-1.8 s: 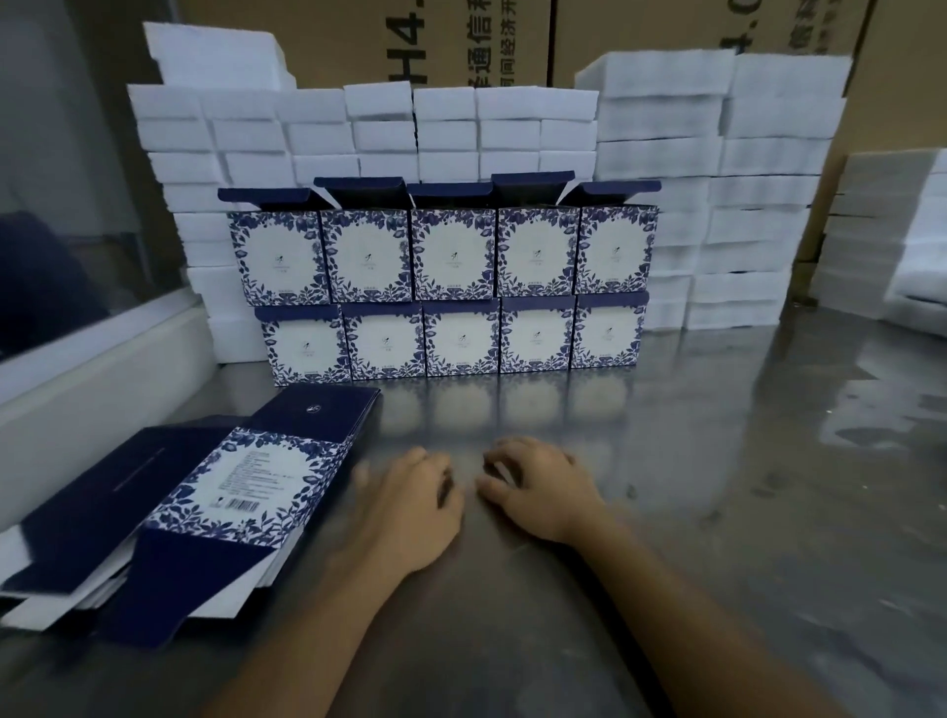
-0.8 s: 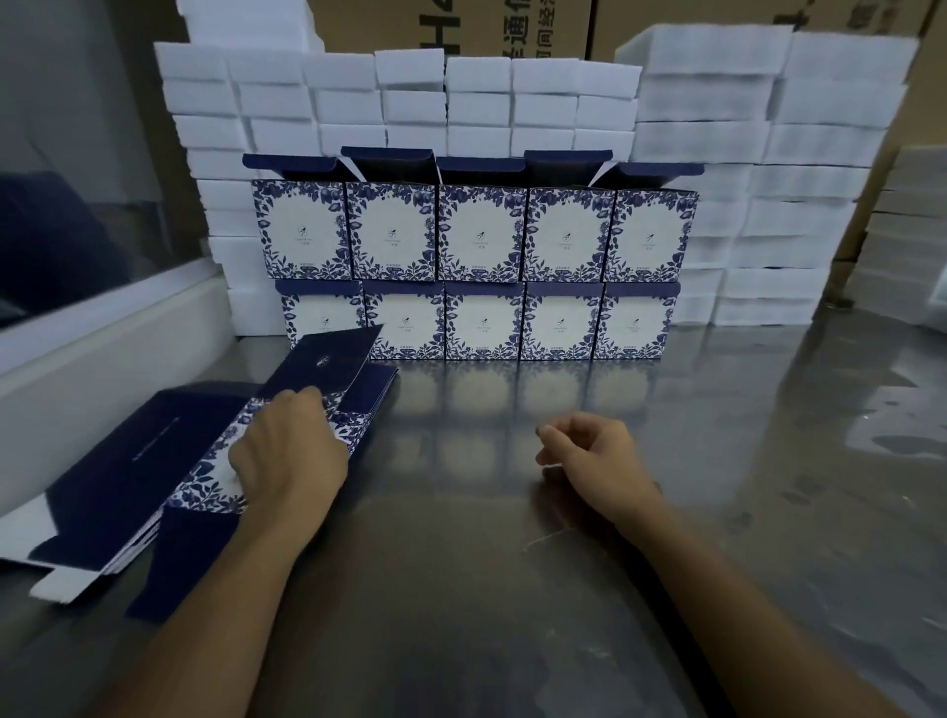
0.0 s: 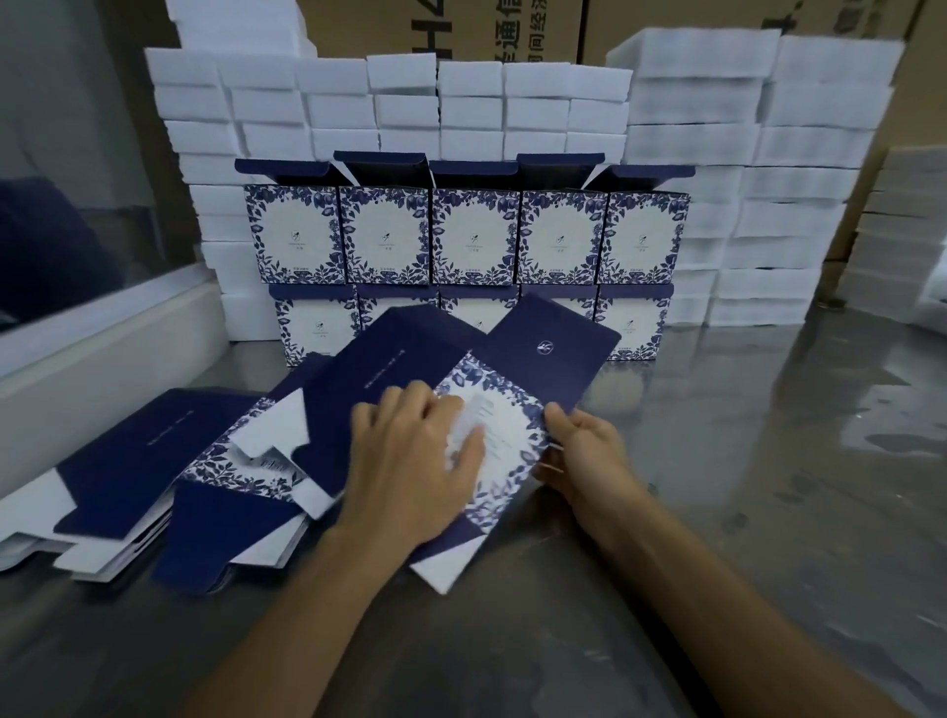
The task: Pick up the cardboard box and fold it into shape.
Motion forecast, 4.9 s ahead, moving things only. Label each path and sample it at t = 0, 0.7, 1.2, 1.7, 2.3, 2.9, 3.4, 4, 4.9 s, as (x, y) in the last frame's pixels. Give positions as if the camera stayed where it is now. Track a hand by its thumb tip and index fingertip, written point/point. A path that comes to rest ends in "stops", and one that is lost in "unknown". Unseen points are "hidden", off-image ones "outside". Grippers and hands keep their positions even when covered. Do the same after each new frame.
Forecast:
navy and white floral cardboard box: (436, 407) (475, 439) (477, 420) (480, 396) (524, 415) (473, 387) (466, 385) (499, 389) (483, 356)
left hand: (476, 427)/(454, 408) (395, 434)/(373, 406) unknown
right hand: (541, 406)/(522, 422) (584, 402)/(570, 380) unknown

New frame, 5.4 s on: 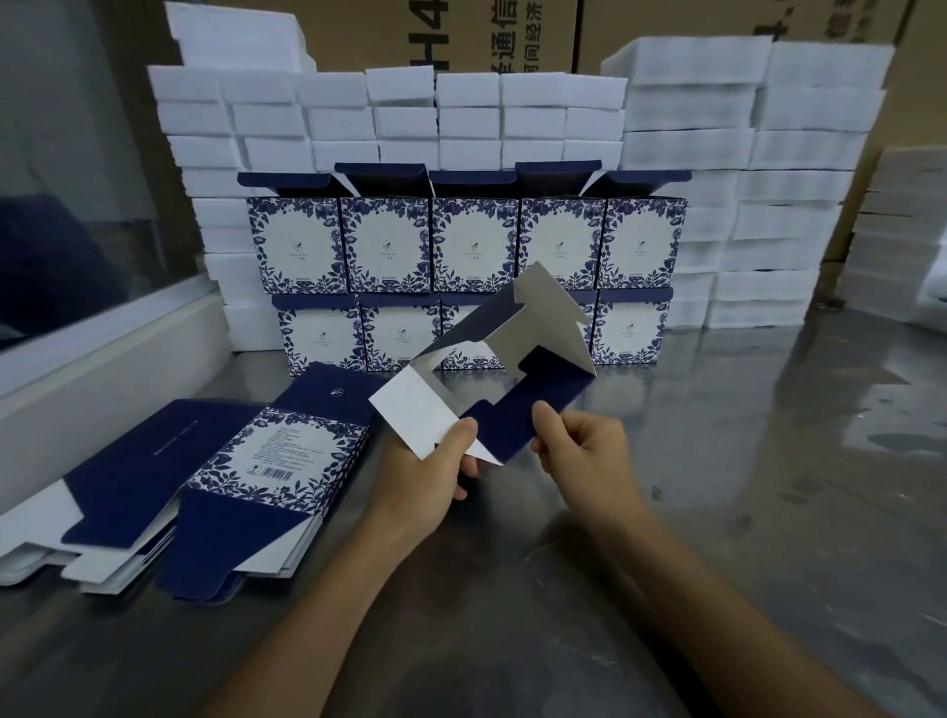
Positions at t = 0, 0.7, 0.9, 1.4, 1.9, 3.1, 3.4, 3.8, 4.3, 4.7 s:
navy and white floral cardboard box: (488, 370) (482, 384) (490, 397) (478, 401) (487, 406) (488, 403) (504, 407) (499, 417) (499, 415) (507, 416)
left hand: (464, 423)/(474, 448) (440, 430)/(426, 440) (443, 435)/(435, 354) (447, 389)/(435, 381) (449, 385)/(443, 391) (432, 386)/(445, 386) (450, 399)/(462, 374) (439, 398)/(427, 431) (461, 433)/(437, 465) (462, 469)/(451, 493)
right hand: (539, 399)/(537, 458) (562, 387)/(586, 398) (565, 392)/(573, 354) (529, 398)/(540, 378) (546, 397)/(549, 404) (535, 397)/(535, 365) (562, 378)/(556, 395) (552, 379)/(557, 410) (552, 379)/(554, 402) (559, 375)/(559, 403)

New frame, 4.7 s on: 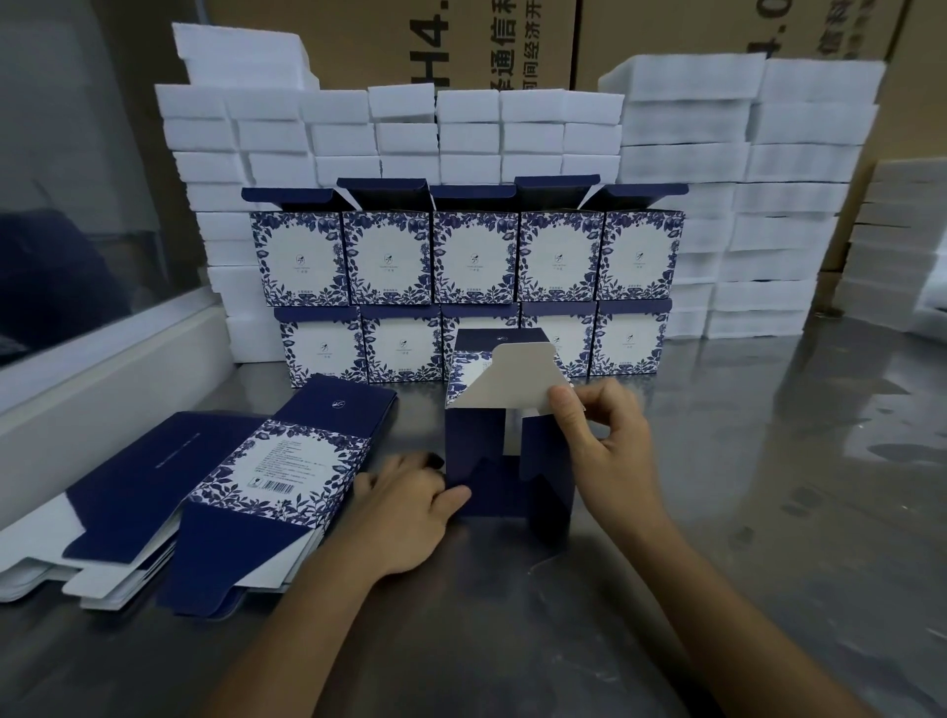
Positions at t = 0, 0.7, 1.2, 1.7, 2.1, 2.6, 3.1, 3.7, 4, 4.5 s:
navy and white floral cardboard box: (507, 429) (497, 420) (491, 419) (490, 413) (491, 422) (495, 423) (492, 420) (485, 389) (494, 385) (503, 404)
left hand: (463, 482)/(452, 506) (446, 425)/(456, 386) (446, 415)/(451, 389) (459, 420)/(462, 397) (456, 416)/(458, 395) (472, 423)/(459, 393) (476, 463)/(442, 391) (428, 413)/(430, 414) (456, 426)/(419, 395) (475, 430)/(453, 389)
right hand: (559, 388)/(559, 415) (560, 415)/(542, 403) (547, 407)/(536, 396) (485, 419)/(470, 408) (513, 414)/(503, 405) (550, 407)/(543, 400) (512, 456)/(536, 396) (543, 412)/(549, 412) (550, 440)/(562, 406) (539, 407)/(515, 398)

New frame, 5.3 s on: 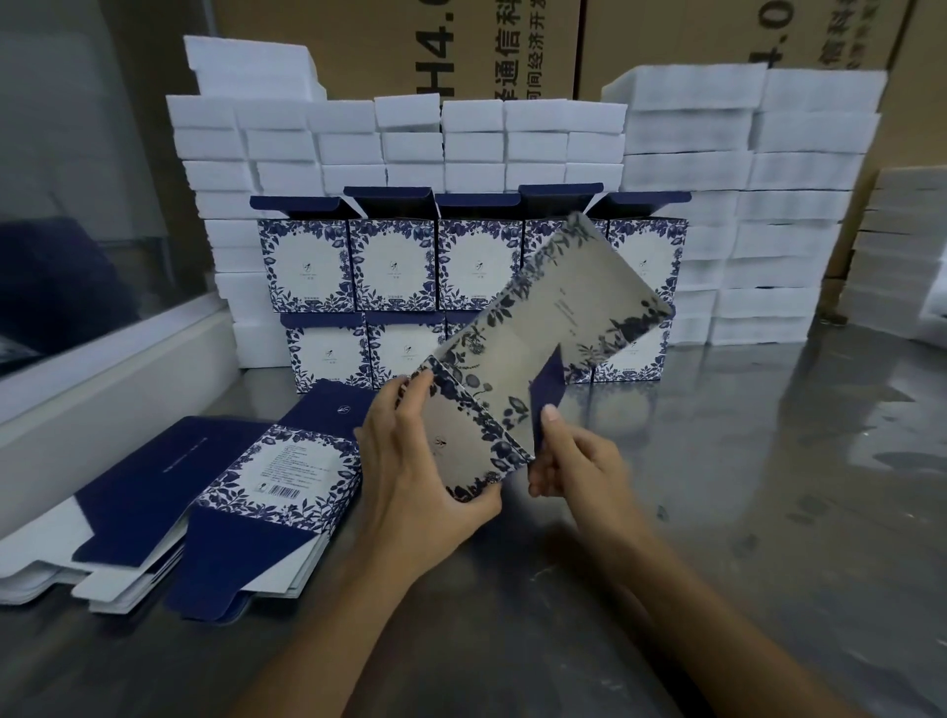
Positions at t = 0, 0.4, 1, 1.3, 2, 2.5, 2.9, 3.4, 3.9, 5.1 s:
navy and white floral cardboard box: (496, 407) (490, 409) (505, 416) (512, 422) (517, 422) (503, 447) (510, 436) (511, 433) (516, 434) (499, 440)
left hand: (503, 482)/(427, 369) (493, 494)/(446, 376) (507, 497)/(447, 369) (518, 500)/(448, 369) (450, 392)/(463, 399) (462, 415)/(415, 341) (436, 391)/(423, 382) (414, 401)/(397, 430) (425, 425)/(411, 466) (485, 418)/(420, 389)
right hand: (543, 411)/(535, 467) (532, 434)/(542, 486) (578, 418)/(582, 463) (594, 420)/(593, 455) (581, 384)/(542, 387) (595, 370)/(554, 369) (610, 374)/(569, 370) (606, 376)/(567, 408) (579, 388)/(566, 395) (565, 400)/(556, 384)

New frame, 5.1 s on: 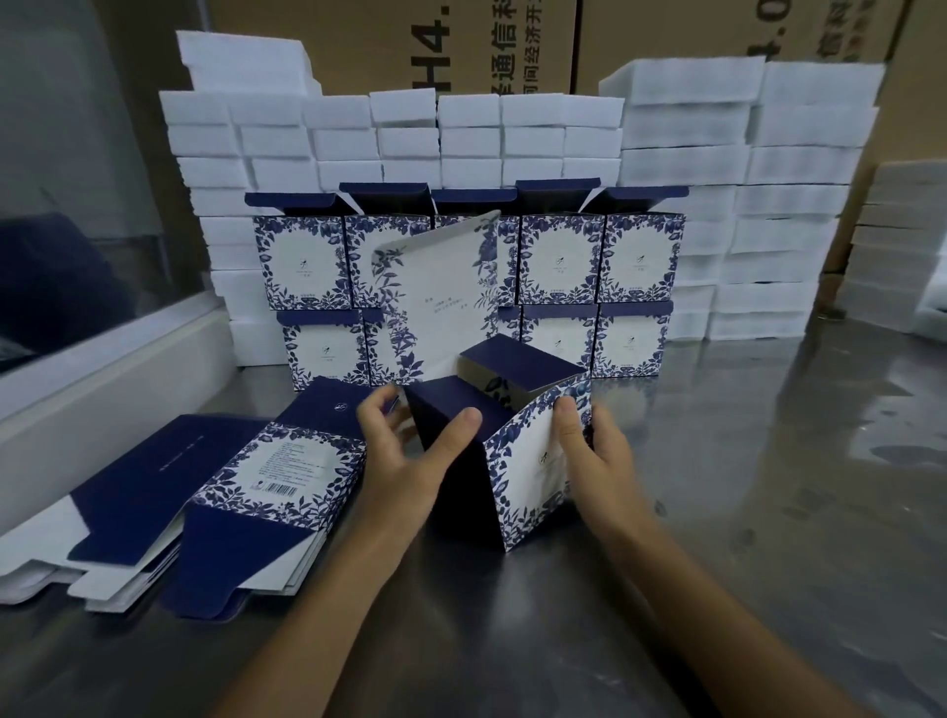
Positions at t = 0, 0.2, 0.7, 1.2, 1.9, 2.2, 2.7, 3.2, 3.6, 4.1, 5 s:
navy and white floral cardboard box: (496, 437) (494, 439) (493, 438) (490, 431) (490, 443) (493, 441) (487, 439) (491, 441) (499, 439) (501, 445) (467, 443)
left hand: (482, 414)/(417, 386) (481, 424)/(432, 385) (450, 407)/(412, 390) (444, 401)/(438, 371) (439, 405)/(445, 382) (452, 411)/(447, 388) (457, 412)/(457, 395) (459, 411)/(459, 393) (445, 413)/(453, 387) (426, 410)/(440, 385) (424, 414)/(382, 357)
right hand: (561, 396)/(553, 381) (556, 399)/(544, 417) (569, 392)/(527, 405) (576, 390)/(529, 394) (559, 397)/(545, 381) (535, 413)/(526, 390) (500, 428)/(476, 412) (523, 405)/(520, 406) (558, 405)/(552, 389) (575, 409)/(572, 380) (509, 454)/(544, 381)

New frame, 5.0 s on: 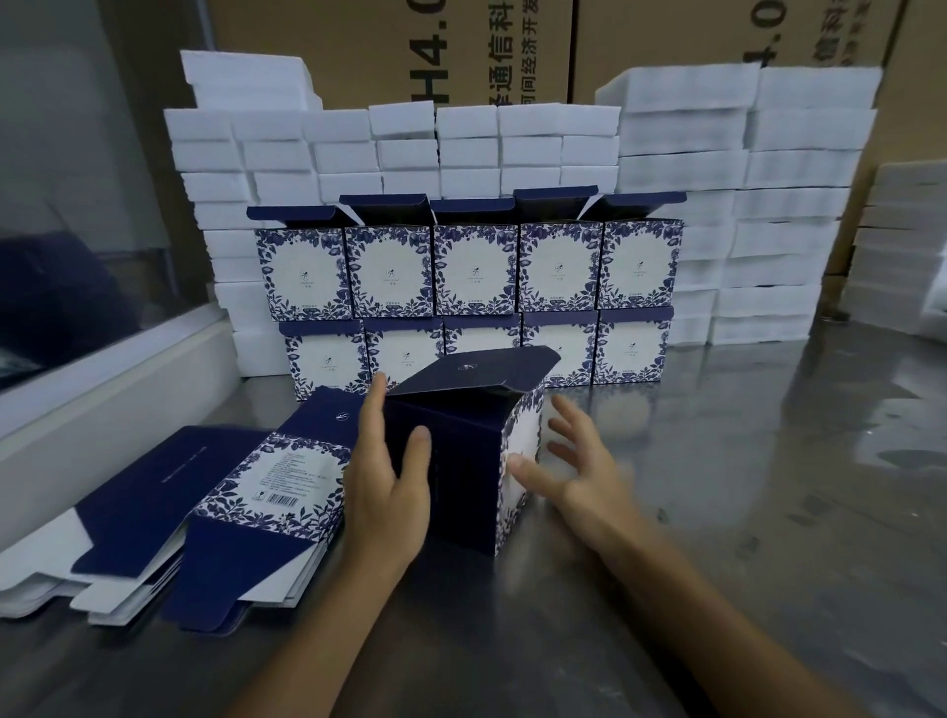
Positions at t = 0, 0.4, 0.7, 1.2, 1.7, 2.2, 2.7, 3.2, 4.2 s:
navy and white floral cardboard box: (466, 452) (481, 466) (479, 458) (486, 449) (484, 450) (481, 450) (491, 451) (498, 450) (546, 424)
left hand: (422, 423)/(380, 367) (419, 416)/(379, 372) (391, 410)/(394, 378) (427, 415)/(439, 392) (446, 423)/(449, 404) (452, 420)/(457, 404) (447, 421)/(455, 402) (442, 422)/(450, 400) (482, 503)/(496, 435)
right hand: (508, 462)/(543, 389) (565, 462)/(550, 466) (557, 437)/(547, 413) (554, 404)/(531, 396) (510, 417)/(505, 403) (482, 419)/(469, 415) (519, 407)/(511, 406) (555, 406)/(553, 407) (497, 461)/(621, 389)

